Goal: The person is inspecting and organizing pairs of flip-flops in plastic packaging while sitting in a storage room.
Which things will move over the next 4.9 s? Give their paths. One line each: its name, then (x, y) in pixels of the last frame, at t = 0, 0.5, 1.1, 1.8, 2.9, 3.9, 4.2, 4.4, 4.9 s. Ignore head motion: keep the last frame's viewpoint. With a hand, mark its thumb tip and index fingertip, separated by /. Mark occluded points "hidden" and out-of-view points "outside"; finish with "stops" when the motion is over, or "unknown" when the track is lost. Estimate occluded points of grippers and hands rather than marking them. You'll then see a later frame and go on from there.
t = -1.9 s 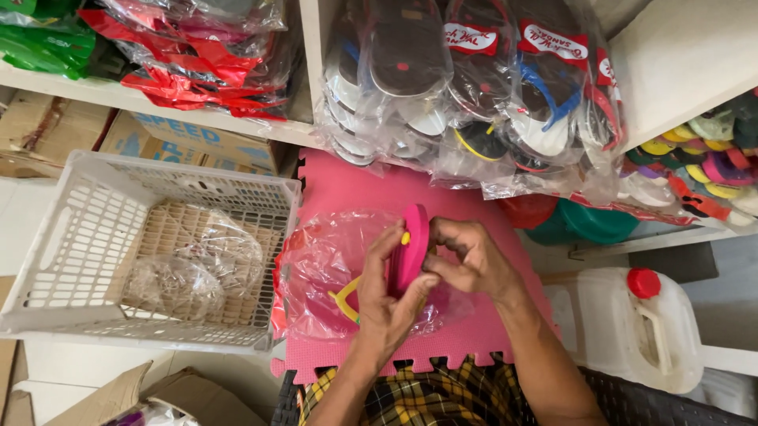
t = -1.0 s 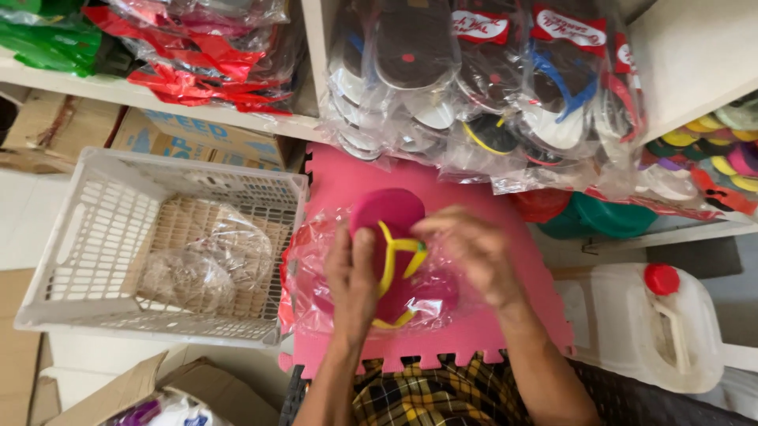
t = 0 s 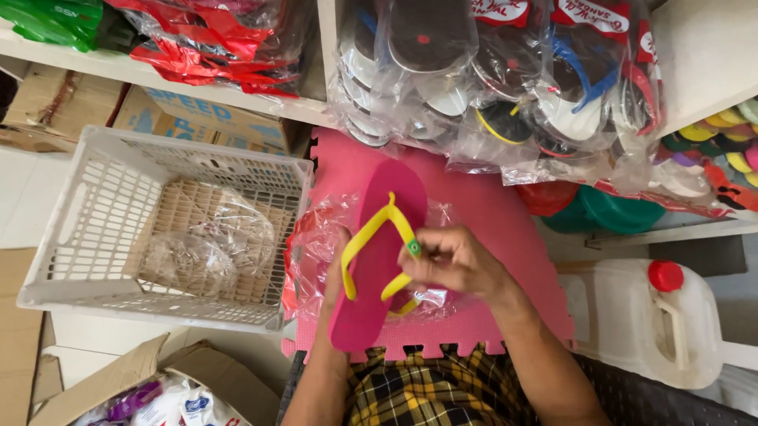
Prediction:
pink flip-flop with yellow strap: (379, 254) (378, 254) (369, 250) (365, 248) (364, 256) (356, 253) (360, 249) stops
left hand: (341, 231)/(388, 234) (348, 234)/(388, 226) (353, 234)/(376, 222) (368, 233)/(370, 218) (351, 222)/(380, 202) (341, 225)/(355, 217) (351, 222)/(363, 210) (336, 227)/(357, 212) (353, 245)/(353, 210)
right hand: (411, 273)/(408, 273) (405, 294)/(391, 277) (401, 294)/(399, 277) (397, 252)/(401, 253) (410, 272)/(385, 265) (383, 283)/(389, 278) (390, 283)/(386, 278) (387, 262)/(383, 253) (412, 230)/(403, 221)

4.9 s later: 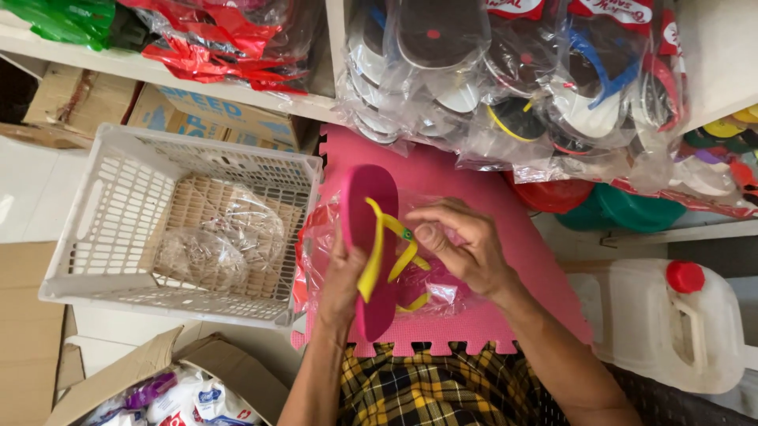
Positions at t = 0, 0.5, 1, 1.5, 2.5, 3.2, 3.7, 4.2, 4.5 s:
pink flip-flop with yellow strap: (372, 251) (385, 257) (387, 256) (388, 259) (380, 233) (431, 235) (432, 236) (535, 201) (579, 221)
left hand: (361, 245)/(361, 209) (405, 267)/(376, 209) (410, 272)/(374, 212) (395, 272)/(381, 219) (312, 242)/(317, 219) (361, 241)/(352, 229) (360, 243)/(352, 229) (358, 230)/(346, 213) (480, 258)/(482, 244)
right hand: (420, 232)/(411, 222) (402, 243)/(403, 223) (408, 232)/(402, 220) (403, 240)/(398, 237) (448, 253)/(440, 236) (498, 232)/(497, 218) (493, 240)/(490, 226) (614, 232)/(617, 220) (642, 237)/(638, 243)

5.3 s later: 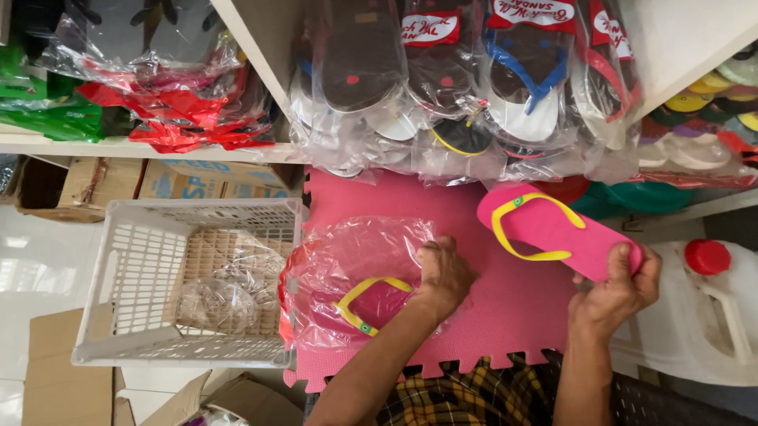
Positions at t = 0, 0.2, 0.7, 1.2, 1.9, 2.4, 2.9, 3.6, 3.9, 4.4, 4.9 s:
pink flip-flop with yellow strap: (557, 233) (546, 236) (540, 240) (519, 259) (487, 261) (486, 263) (483, 260) (475, 264) (459, 261) (435, 252) (410, 256)
clear plastic bag with red header: (370, 279) (369, 280) (369, 278) (362, 277) (360, 285) (355, 288) (353, 290) (348, 287) (345, 288) (340, 285) (347, 289)
left hand: (473, 281)/(440, 276) (445, 273)/(447, 256) (417, 287)/(419, 235) (411, 285)/(410, 222) (421, 262)/(425, 252) (420, 271)/(432, 255) (428, 276)/(440, 268) (442, 285)/(434, 253) (440, 283)/(430, 247) (435, 276)/(428, 248) (456, 285)/(453, 265)
right hand: (625, 244)/(626, 244) (624, 246)/(620, 249) (628, 249)/(620, 250) (597, 256)/(589, 244) (564, 251)/(557, 245) (557, 255)/(552, 245) (552, 254)/(548, 250) (537, 258)/(535, 252) (518, 260)/(514, 251) (483, 274)/(491, 253) (474, 282)/(476, 254)

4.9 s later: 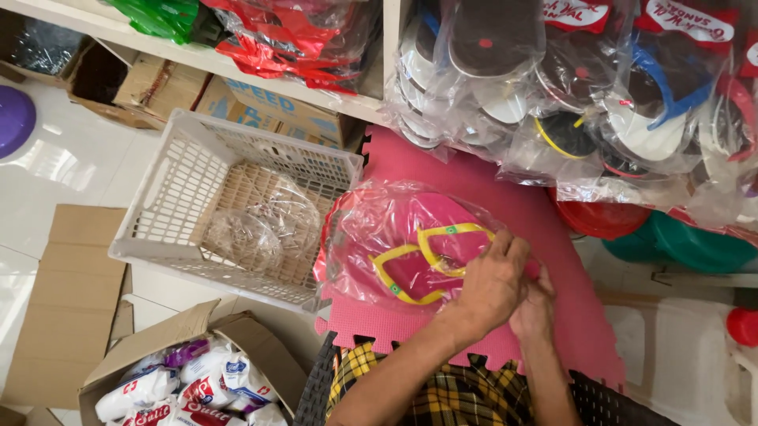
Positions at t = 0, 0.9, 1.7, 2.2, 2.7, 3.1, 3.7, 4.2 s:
pink flip-flop with yellow strap: (459, 238) (432, 234) (439, 227) (451, 224) (440, 237) (441, 236) (442, 250) (438, 246)
pink flip-flop with yellow strap: (413, 275) (413, 275) (415, 274) (415, 253) (414, 285) (418, 286) (419, 302) (415, 298)
clear plastic bag with red header: (412, 246) (420, 245) (426, 244) (432, 237) (432, 254) (430, 259) (430, 274) (428, 269)
left hand: (516, 271)/(521, 250) (521, 272)/(535, 253) (523, 268)/(529, 254) (519, 284)/(534, 273) (487, 301)/(490, 292) (345, 242)/(340, 226) (371, 199)/(375, 192) (376, 203)/(371, 178)
right hand: (519, 277)/(527, 252) (493, 273)/(502, 250) (511, 259)/(493, 262) (516, 275)/(499, 282) (512, 295)/(504, 287) (503, 284)/(494, 286) (519, 289)/(505, 268) (502, 295)/(499, 261)

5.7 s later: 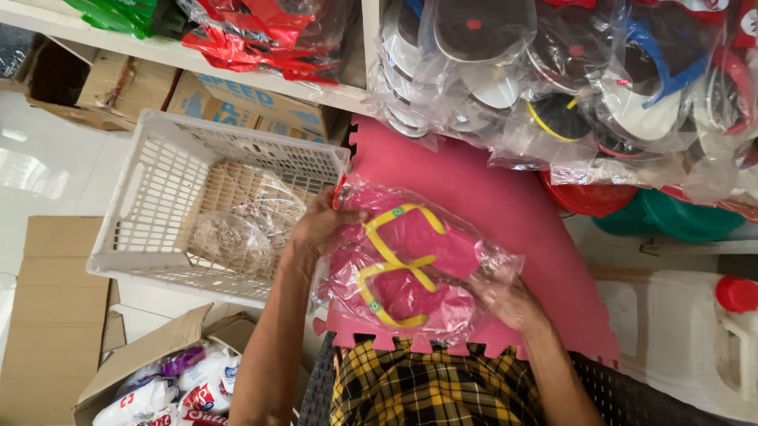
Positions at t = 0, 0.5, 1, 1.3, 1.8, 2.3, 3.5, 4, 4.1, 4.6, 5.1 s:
pink flip-flop with yellow strap: (415, 235) (410, 232) (410, 232) (408, 224) (408, 220) (405, 218) (410, 222) (414, 223) (417, 225) (428, 234) (431, 236)
pink flip-flop with yellow strap: (403, 293) (403, 290) (403, 290) (395, 280) (377, 268) (373, 269) (364, 262) (371, 259) stops
clear plastic bag with red header: (410, 263) (409, 259) (405, 261) (399, 252) (392, 247) (388, 246) (385, 244) (389, 243) (391, 245) (399, 249) (402, 255)
left hand: (365, 211)/(358, 181) (339, 235)/(315, 210) (309, 248)/(303, 238) (325, 277)/(310, 245) (330, 276)/(314, 243) (317, 266)/(307, 253) (309, 252)/(303, 242) (375, 321)/(358, 303) (386, 330)/(372, 311) (415, 325)/(360, 290) (396, 343)/(390, 315)
right hand: (472, 276)/(469, 258) (480, 279)/(474, 275) (477, 315)/(460, 285) (471, 305)/(460, 283) (449, 300)/(452, 285) (509, 255)/(502, 249) (546, 246)/(549, 235) (467, 237)/(474, 241) (472, 238)/(477, 252) (479, 255)/(477, 265) (491, 273)/(467, 255)

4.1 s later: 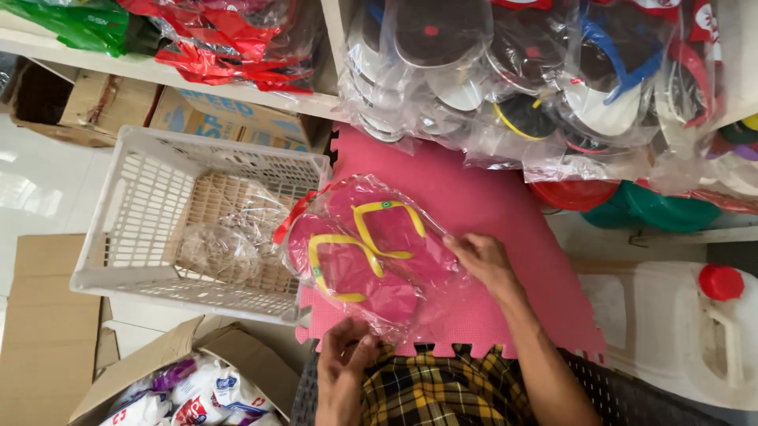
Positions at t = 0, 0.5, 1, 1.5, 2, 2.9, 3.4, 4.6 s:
pink flip-flop with yellow strap: (396, 232) (402, 240) (404, 242) (403, 243) (408, 242) (413, 243) (413, 251) (413, 255)
left hand: (365, 338)/(352, 320) (390, 331)/(337, 299) (374, 350)/(369, 323) (378, 362)/(370, 335) (373, 336)/(378, 326) (373, 338)/(380, 341) (367, 347)/(382, 344) (359, 335)/(351, 306)
right hand: (448, 242)/(456, 256) (454, 259)/(454, 268) (464, 275)/(442, 259) (470, 300)/(441, 261) (470, 292)/(464, 281) (481, 268)/(472, 270) (451, 279)/(446, 253) (441, 296)/(434, 266)

